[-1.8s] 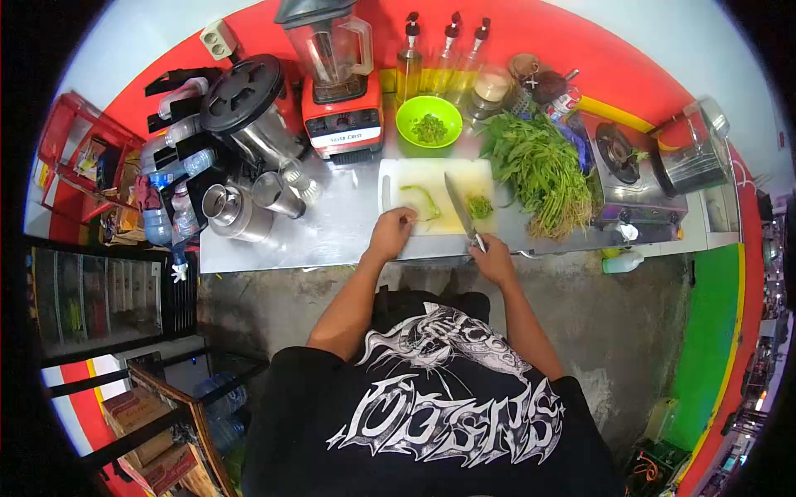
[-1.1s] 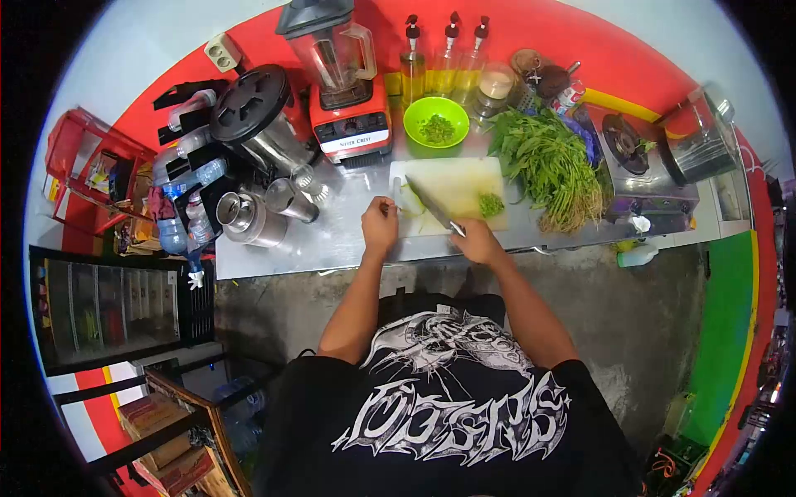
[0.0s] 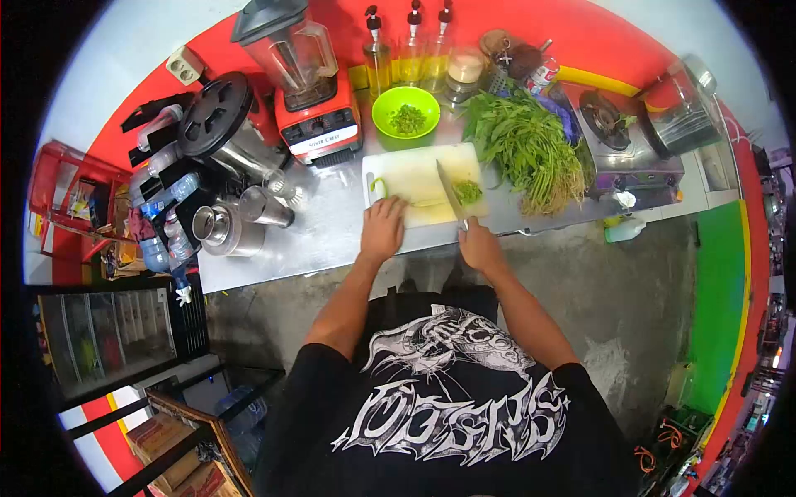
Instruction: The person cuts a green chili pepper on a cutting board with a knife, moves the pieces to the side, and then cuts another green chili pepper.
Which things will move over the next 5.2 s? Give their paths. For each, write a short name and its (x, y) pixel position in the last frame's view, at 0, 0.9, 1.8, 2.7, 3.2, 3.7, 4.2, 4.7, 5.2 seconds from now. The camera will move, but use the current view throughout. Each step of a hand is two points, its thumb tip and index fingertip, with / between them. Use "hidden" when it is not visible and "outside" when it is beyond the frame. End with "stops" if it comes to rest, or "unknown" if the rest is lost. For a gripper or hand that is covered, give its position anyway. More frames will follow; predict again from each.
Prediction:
kitchen knife: (451, 195) (441, 184) (437, 188) (433, 192) (428, 184) (428, 187) (427, 192) (423, 188) (421, 186)
right hand: (463, 229)/(471, 220) (451, 219)/(459, 210) (447, 221)/(452, 215) (445, 230)/(451, 222) (442, 222)/(449, 215) (441, 224)/(448, 215) (437, 231)/(444, 221) (437, 227)/(442, 217) (435, 225)/(441, 214)

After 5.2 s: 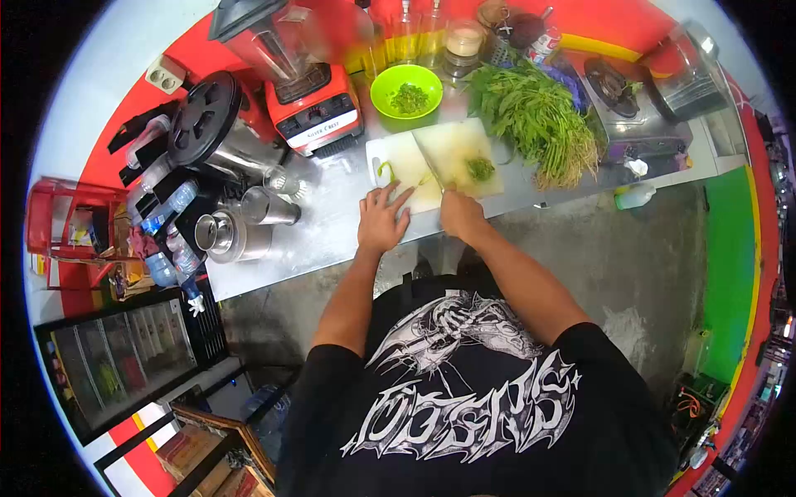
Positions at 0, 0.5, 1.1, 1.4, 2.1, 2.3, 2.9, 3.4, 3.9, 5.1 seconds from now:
kitchen knife: (430, 166) (432, 170) (426, 171) (427, 175) (424, 170) (439, 171) (440, 176) (447, 186) (435, 178) (422, 178)
thin green chili pepper: (419, 184) (420, 184) (418, 184) (418, 183) (414, 187) (416, 184) (431, 190) (432, 193) (428, 192) (416, 191)
left hand: (407, 208)/(411, 186) (407, 208)/(411, 186) (407, 208)/(411, 185) (407, 209)/(412, 186) (405, 210)/(410, 184) (405, 210)/(410, 186) (420, 222)/(429, 195) (410, 222)/(421, 193) (410, 224)/(421, 193) (407, 216)/(404, 186)
right hand: (449, 207)/(454, 194) (451, 207)/(455, 196) (450, 200)/(453, 197) (450, 203)/(453, 199) (444, 205)/(444, 192) (452, 209)/(459, 198) (459, 214)/(462, 195) (466, 227)/(473, 214) (451, 223)/(460, 207) (445, 213)/(449, 204)

